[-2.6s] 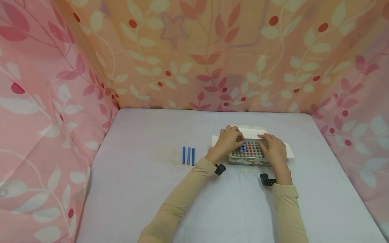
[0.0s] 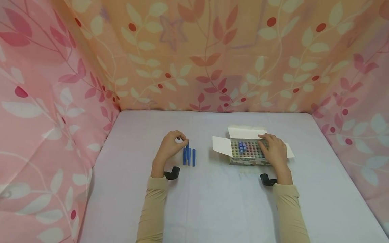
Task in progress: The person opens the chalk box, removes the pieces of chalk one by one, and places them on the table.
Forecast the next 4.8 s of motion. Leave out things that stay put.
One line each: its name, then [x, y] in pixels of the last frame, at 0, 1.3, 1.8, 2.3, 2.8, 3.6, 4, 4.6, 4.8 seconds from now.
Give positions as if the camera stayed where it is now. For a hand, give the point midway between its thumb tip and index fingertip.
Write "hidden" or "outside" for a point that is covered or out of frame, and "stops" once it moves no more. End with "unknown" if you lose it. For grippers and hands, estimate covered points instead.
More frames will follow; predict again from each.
blue chalk stick: [188, 148] [180, 156] stops
left hand: [186, 142] [179, 149] [180, 146] [200, 138] [229, 142] [245, 144] stops

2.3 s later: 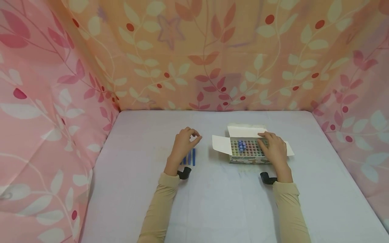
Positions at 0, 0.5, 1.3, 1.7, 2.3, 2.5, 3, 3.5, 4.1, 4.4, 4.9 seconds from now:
purple-blue chalk stick: hidden hidden hidden hidden hidden hidden hidden hidden [245, 142] [243, 138] [232, 140]
left hand: [199, 138] [228, 141] [244, 143] [244, 143] [245, 144] [245, 144] [245, 144] [246, 144] [246, 138] [243, 134] [231, 133]

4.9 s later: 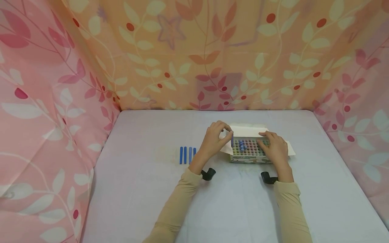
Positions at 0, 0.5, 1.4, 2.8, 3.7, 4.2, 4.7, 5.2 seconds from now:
purple-blue chalk stick: [232, 140] [211, 139] [181, 148] [177, 155] stops
left hand: [231, 133] [210, 132] [179, 141] [175, 147] [190, 139] [212, 139] [235, 145] [246, 147]

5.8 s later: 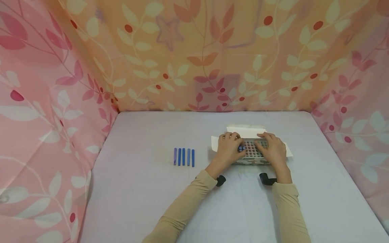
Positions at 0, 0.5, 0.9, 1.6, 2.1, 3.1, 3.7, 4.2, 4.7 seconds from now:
gray-blue chalk stick: hidden hidden [243, 144] [236, 140] [218, 139] [185, 142] [169, 153] [168, 157] [170, 157]
left hand: [244, 149] [244, 149] [246, 145] [236, 137] [216, 135] [183, 138] [167, 145] [168, 148] [170, 150]

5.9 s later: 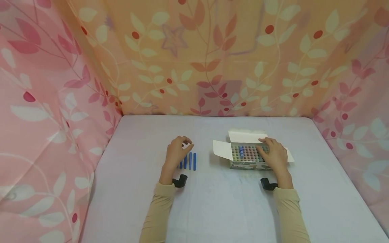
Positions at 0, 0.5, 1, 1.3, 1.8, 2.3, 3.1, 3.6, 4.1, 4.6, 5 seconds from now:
left hand: [192, 145] [213, 145] [233, 153] [239, 155] [244, 155] stops

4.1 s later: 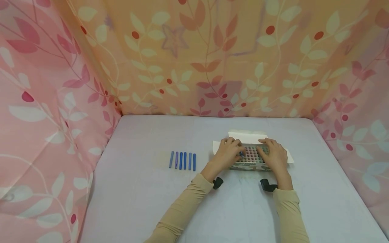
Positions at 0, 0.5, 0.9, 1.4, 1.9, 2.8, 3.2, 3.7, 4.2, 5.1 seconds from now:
light blue chalk stick: hidden hidden hidden [242, 148] [241, 146] [206, 137] [185, 138] [169, 144] [163, 161] [165, 160]
left hand: [244, 157] [244, 157] [244, 157] [244, 155] [245, 149] [205, 136] [183, 135] [167, 139] [163, 153] [166, 152]

